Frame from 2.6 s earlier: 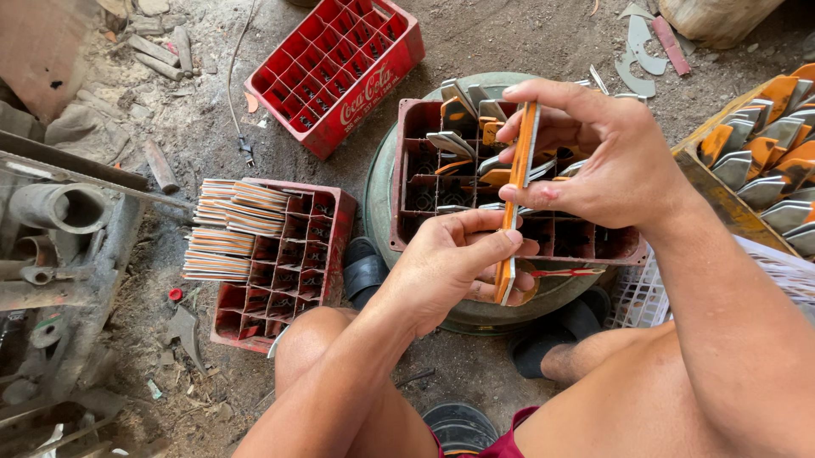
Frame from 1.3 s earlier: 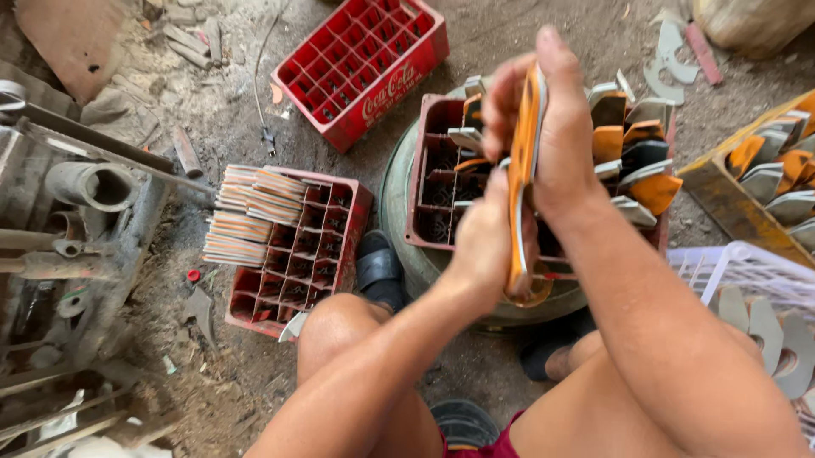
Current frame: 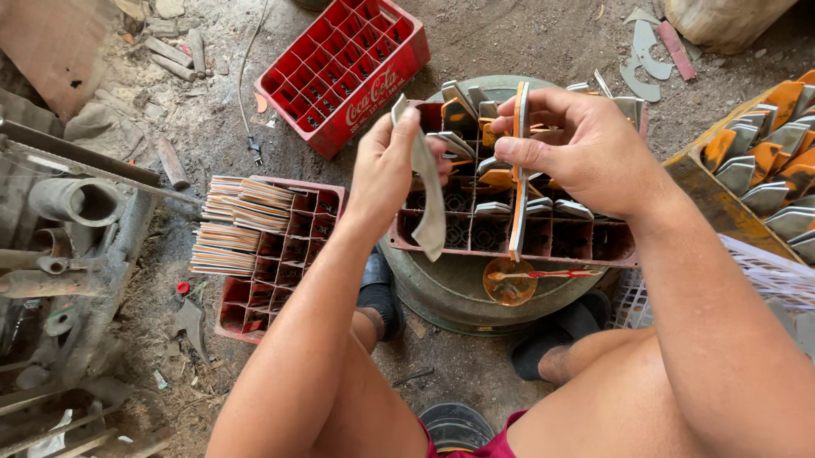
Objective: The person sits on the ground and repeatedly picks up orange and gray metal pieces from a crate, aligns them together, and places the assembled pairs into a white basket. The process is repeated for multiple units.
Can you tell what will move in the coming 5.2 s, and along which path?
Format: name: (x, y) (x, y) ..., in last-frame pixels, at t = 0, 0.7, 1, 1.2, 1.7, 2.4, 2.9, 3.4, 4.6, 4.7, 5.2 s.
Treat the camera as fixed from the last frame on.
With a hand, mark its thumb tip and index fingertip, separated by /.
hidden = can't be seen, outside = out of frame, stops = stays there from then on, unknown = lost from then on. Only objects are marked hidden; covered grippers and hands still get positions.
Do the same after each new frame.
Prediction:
orange and gray layered plate stack: (520, 172) (509, 170) (515, 165) (516, 164) (504, 174) (501, 174) (498, 180) (504, 183) (514, 186) (523, 189) (523, 195)
gray notched plate: (424, 178) (473, 181) (492, 178) (486, 173) (491, 174) (492, 174) (491, 180) (498, 183) (508, 186) (517, 187) (516, 192)
left hand: (411, 122)/(425, 126) (479, 182)/(470, 140) (486, 197)/(481, 163) (482, 192)/(484, 174) (490, 183)/(495, 167) (493, 186)/(496, 169) (491, 187)/(496, 179) (502, 207)/(510, 207) (512, 225)/(513, 218) (518, 232)/(518, 224) (488, 184)/(515, 240)
right hand: (507, 149)/(502, 116) (503, 132)/(489, 109) (508, 124)/(498, 101) (515, 122)/(497, 101) (503, 121)/(482, 113) (503, 119)/(482, 113) (496, 190)/(496, 62) (498, 184)/(493, 82) (558, 136)/(514, 62) (613, 44)/(529, 99) (569, 40)/(522, 123)

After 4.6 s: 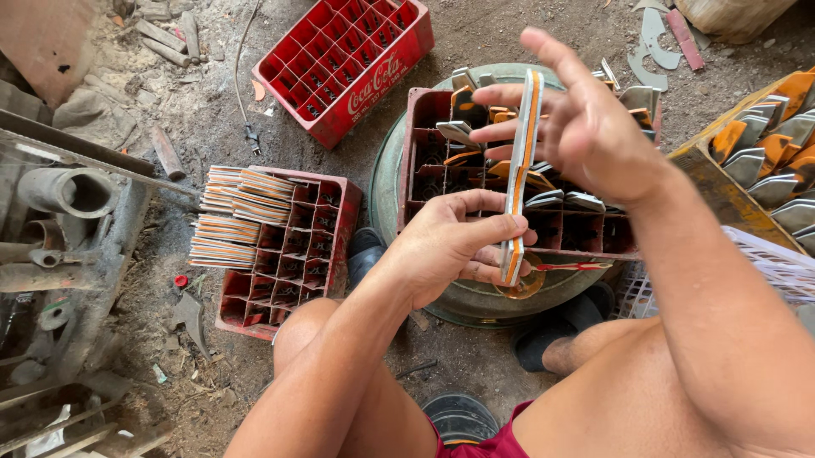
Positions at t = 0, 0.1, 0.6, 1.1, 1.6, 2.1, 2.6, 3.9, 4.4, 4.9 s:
orange and gray layered plate stack: (522, 178) (530, 181) (532, 186) (537, 176) (540, 177) (537, 209) (566, 192) (709, 294) (719, 295) (723, 290)
gray notched plate: (516, 178) (524, 178) (524, 183) (532, 173) (535, 170) (534, 208) (559, 188) (710, 293) (720, 294) (724, 289)
left hand: (519, 219)/(518, 210) (525, 225)/(523, 216) (492, 175)/(519, 233) (469, 163)/(523, 206) (488, 150)/(519, 204) (510, 190)/(518, 249) (524, 169)/(546, 227) (450, 236)/(440, 239) (452, 244)/(437, 245) (465, 254)/(446, 249)
right hand: (573, 125)/(522, 45) (629, 24)/(536, 85) (580, 21)/(529, 111) (646, 2)/(546, 116) (638, 8)/(556, 112) (565, 44)/(547, 145) (705, 7)/(578, 98) (688, 311)/(712, 302) (680, 303)/(706, 293) (681, 301)/(710, 290)

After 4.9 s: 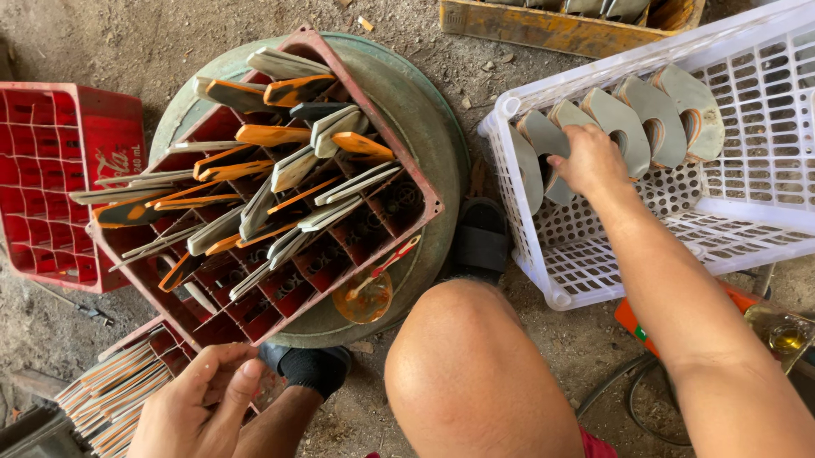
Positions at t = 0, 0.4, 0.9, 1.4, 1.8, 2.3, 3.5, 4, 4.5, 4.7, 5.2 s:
orange and gray layered plate stack: (574, 127) (592, 142) hidden hidden hidden hidden hidden hidden hidden hidden hidden
gray notched plate: (574, 126) (592, 142) hidden hidden hidden hidden hidden hidden hidden hidden hidden
orange notched plate with black marks: hidden hidden (200, 286) (200, 286) (200, 286) (200, 286) (223, 274) (199, 329) (187, 318) (183, 314) outside
left hand: (260, 359)/(253, 355) (257, 406)/(244, 373) (232, 408)/(228, 390) (174, 414)/(187, 398) (169, 408)/(181, 395) (187, 393)/(194, 384) (189, 393)/(198, 384) (178, 377)/(180, 359) (167, 395)/(171, 373) (171, 393)/(174, 371) (140, 438)/(109, 377)
right hand: (551, 162)/(569, 130) (555, 120)/(570, 94) (258, 213)/(263, 183) (237, 244)/(219, 225) (269, 256)/(261, 258) (251, 277)/(232, 270) (262, 248)/(260, 254) (229, 282)/(204, 263) (209, 264)/(205, 264) (216, 294)/(203, 291) (49, 391)/outside

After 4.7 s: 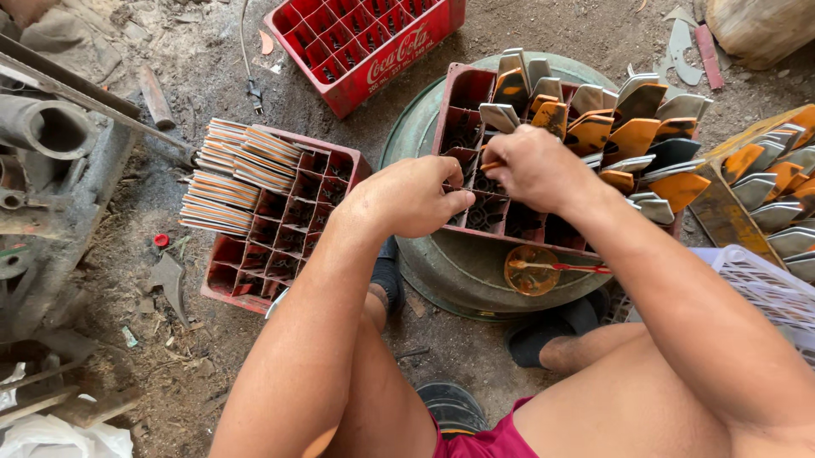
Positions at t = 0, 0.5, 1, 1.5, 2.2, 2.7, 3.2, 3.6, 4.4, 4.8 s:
orange notched plate with black marks: (493, 165) (506, 156) (469, 134) (469, 141) (470, 139) (459, 140) (466, 144) (481, 127) (584, 159) (582, 170)
gray notched plate: hidden hidden hidden hidden (535, 197) (534, 188) (530, 182) (522, 148) (596, 178) (585, 181)
left hand: (470, 201)/(452, 190) (499, 208)/(490, 156) (457, 173)/(456, 173) (457, 176)/(450, 181) (456, 176)/(448, 179) (445, 177)/(442, 173) (453, 176)/(444, 176) (453, 164)/(456, 160) (551, 190)/(550, 149) (555, 205)/(557, 170)
right hand: (495, 175)/(492, 166) (529, 133)/(523, 118) (570, 197)/(509, 188) (556, 188)/(527, 173) (564, 200)/(527, 190) (560, 184)/(540, 176) (532, 185)/(526, 175) (559, 132)/(547, 126) (624, 165)/(606, 94) (610, 158)/(590, 91)

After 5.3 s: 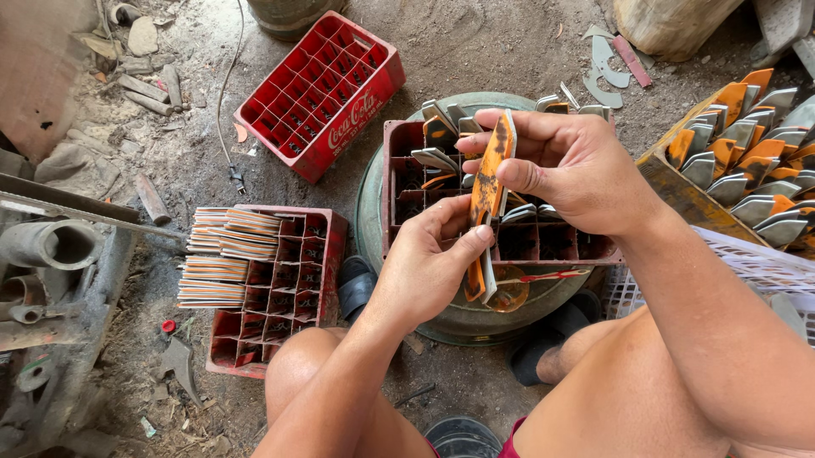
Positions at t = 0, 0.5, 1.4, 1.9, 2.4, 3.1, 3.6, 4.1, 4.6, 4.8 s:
orange notched plate with black marks: (488, 197) (493, 206) (497, 210) (498, 211) (516, 214) (513, 219) (513, 155) (554, 176) (519, 197) (492, 202)
gray notched plate: (499, 204) (501, 206) (504, 210) (505, 211) (521, 214) (521, 219) (520, 158) (560, 176) (525, 197) (499, 202)
gray notched plate: (474, 219) (474, 219) (474, 219) (474, 219) (474, 219) (474, 219) (474, 219) (478, 212) (421, 204) (434, 220)
left hand: (488, 231)/(489, 201) (500, 233)/(506, 212) (502, 230)/(511, 223) (501, 234)/(508, 223) (495, 211)/(526, 236) (486, 210)/(507, 264) (443, 147)/(464, 187) (465, 215)/(469, 206) (392, 148)/(416, 152) (426, 158)/(423, 174)
right hand: (503, 170)/(482, 115) (502, 164)/(482, 114) (485, 214)/(476, 101) (500, 158)/(469, 137) (546, 60)/(523, 142) (539, 65)/(523, 154) (555, 108)/(520, 112) (578, 134)/(548, 133) (530, 157)/(502, 156) (502, 156)/(474, 162)

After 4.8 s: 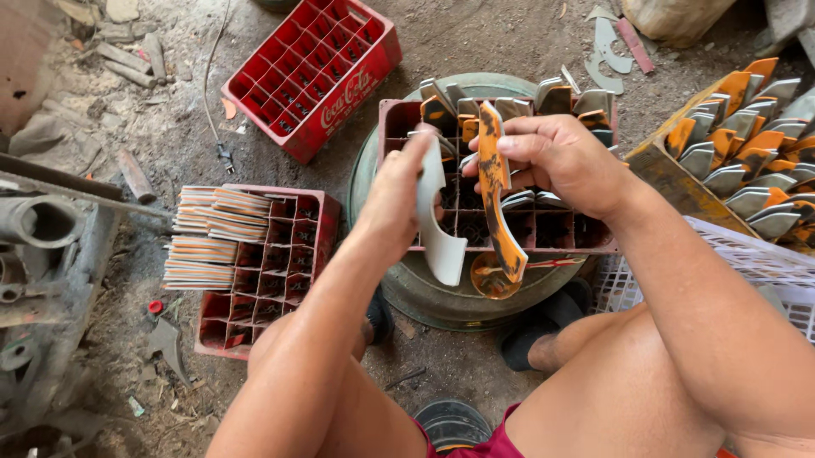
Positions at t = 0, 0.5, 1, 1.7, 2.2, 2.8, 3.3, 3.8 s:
orange notched plate with black marks: (493, 191) (487, 183) (486, 181) (474, 183) (475, 182) (460, 186) (484, 189) (487, 188)
gray notched plate: (500, 191) (494, 184) (491, 183) (479, 183) (480, 182) (467, 186) (489, 189) (492, 188)
gray notched plate: (432, 207) (443, 197) (449, 186) (464, 180) (467, 180) (454, 186) (477, 189) (480, 188)
left hand: (426, 143)/(422, 159) (466, 180)/(443, 133) (450, 203)/(432, 131) (464, 186)/(459, 146) (467, 188)/(464, 147) (463, 189)/(458, 155) (477, 202)/(490, 206) (484, 205)/(494, 211)
right hand: (506, 143)/(475, 148) (504, 123)/(474, 116) (504, 118)/(479, 112) (480, 134)/(465, 114) (480, 133)/(466, 114) (473, 203)/(477, 67) (476, 188)/(474, 90) (486, 126)/(468, 118)

